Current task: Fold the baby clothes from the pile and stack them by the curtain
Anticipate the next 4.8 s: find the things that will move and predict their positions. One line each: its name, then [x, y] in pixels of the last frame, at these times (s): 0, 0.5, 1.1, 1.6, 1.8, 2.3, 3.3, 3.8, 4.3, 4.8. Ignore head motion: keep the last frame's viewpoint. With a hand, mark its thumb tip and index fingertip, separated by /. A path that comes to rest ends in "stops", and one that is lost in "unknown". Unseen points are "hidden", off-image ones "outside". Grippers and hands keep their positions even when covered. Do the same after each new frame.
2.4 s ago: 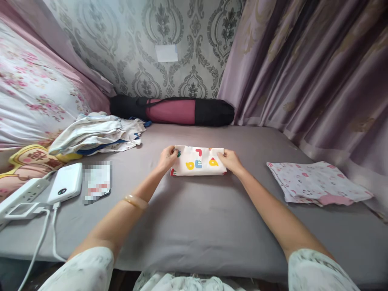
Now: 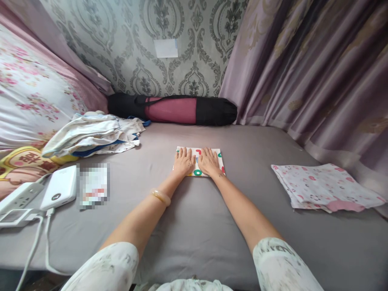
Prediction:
left hand: [194, 156]/[190, 149] [189, 158]/[186, 150] [197, 164]/[194, 157] [196, 156]/[196, 150] [196, 154]/[195, 149] [188, 154]/[185, 148] [195, 169]/[190, 160] [180, 170]/[179, 161] [180, 170]/[179, 161] [176, 169]/[176, 159]
right hand: [201, 156]/[202, 149] [211, 157]/[212, 150] [202, 163]/[202, 155] [199, 157]/[198, 149] [201, 155]/[201, 148] [210, 155]/[213, 149] [201, 171]/[201, 159] [189, 165]/[190, 155] [190, 155]/[194, 148] [178, 153]/[183, 145]

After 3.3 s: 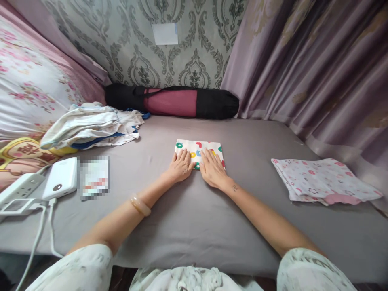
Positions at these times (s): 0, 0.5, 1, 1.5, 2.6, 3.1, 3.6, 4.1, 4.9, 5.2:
left hand: [194, 162]/[190, 153] [180, 163]/[179, 154] [179, 163]/[178, 154] [176, 161]/[176, 152] [181, 164]/[181, 156] [181, 165]/[182, 157] [182, 165]/[183, 156] [196, 160]/[197, 164] [188, 146]/[187, 144] [185, 141]/[185, 140]
right hand: [201, 164]/[201, 152] [189, 158]/[190, 148] [190, 148]/[194, 141] [178, 146]/[183, 138] [187, 147]/[193, 140] [205, 147]/[211, 142] [206, 160]/[206, 151] [201, 163]/[198, 161] [211, 148]/[208, 145] [213, 145]/[212, 143]

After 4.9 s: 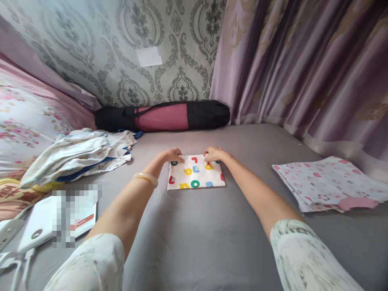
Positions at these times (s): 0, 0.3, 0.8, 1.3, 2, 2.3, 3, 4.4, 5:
baby top with colorful letter print: [195, 171] [195, 170] [191, 158] [193, 170] stops
left hand: [183, 162]/[182, 160] [178, 158]/[179, 157] [171, 157]/[179, 151] [167, 184]/[179, 177] [189, 163]/[186, 156] [188, 162]/[183, 155] [177, 169]/[174, 160] [170, 173]/[170, 165] [163, 170]/[167, 165]
right hand: [208, 161]/[204, 157] [209, 158]/[207, 156] [215, 156]/[208, 158] [218, 179]/[208, 179] [192, 163]/[192, 154] [195, 160]/[202, 153] [201, 158]/[204, 150] [183, 161]/[187, 154] [173, 160]/[177, 153]

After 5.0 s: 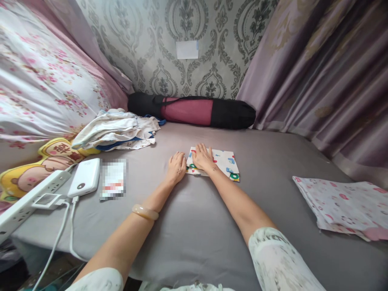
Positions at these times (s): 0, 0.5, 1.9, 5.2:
left hand: [183, 159]/[186, 155] [180, 155]/[183, 154] [193, 167]/[196, 163] unknown
right hand: [193, 152]/[196, 146] [185, 158]/[188, 149] [212, 165]/[215, 156] unknown

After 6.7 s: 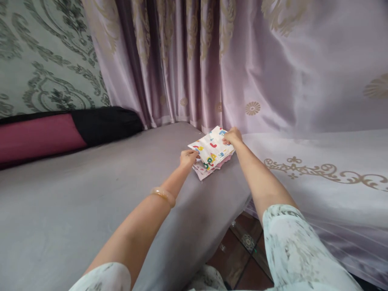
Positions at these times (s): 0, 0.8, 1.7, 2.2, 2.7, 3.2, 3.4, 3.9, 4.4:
left hand: [199, 152]/[200, 153] [197, 157]/[200, 159] [199, 157]/[199, 158] [155, 173]/[153, 175] [106, 203]/[110, 201] [64, 227]/[68, 229] [68, 226]/[71, 229] outside unknown
right hand: [224, 137]/[223, 139] [224, 143]/[223, 143] [213, 144]/[217, 143] [201, 146]/[204, 142] [196, 151]/[196, 149] unknown

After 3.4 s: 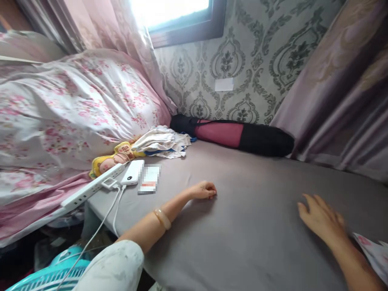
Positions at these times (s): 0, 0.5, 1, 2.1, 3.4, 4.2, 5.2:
white baby top with ties: [156, 138] [156, 138] [155, 136] [162, 137] [190, 156] [210, 167] [242, 178]
left hand: [217, 195]/[217, 197] [184, 163]/[183, 166] [144, 142]/[144, 140] [169, 129]/[171, 130] [210, 162]/[212, 163] [219, 177]/[224, 176] [210, 166]/[214, 168]
right hand: [301, 203]/[302, 192] [222, 182]/[224, 176] [219, 183]/[222, 177] [219, 184]/[222, 177] [222, 184]/[220, 177] [241, 175]/[235, 172] [280, 182]/[273, 183]

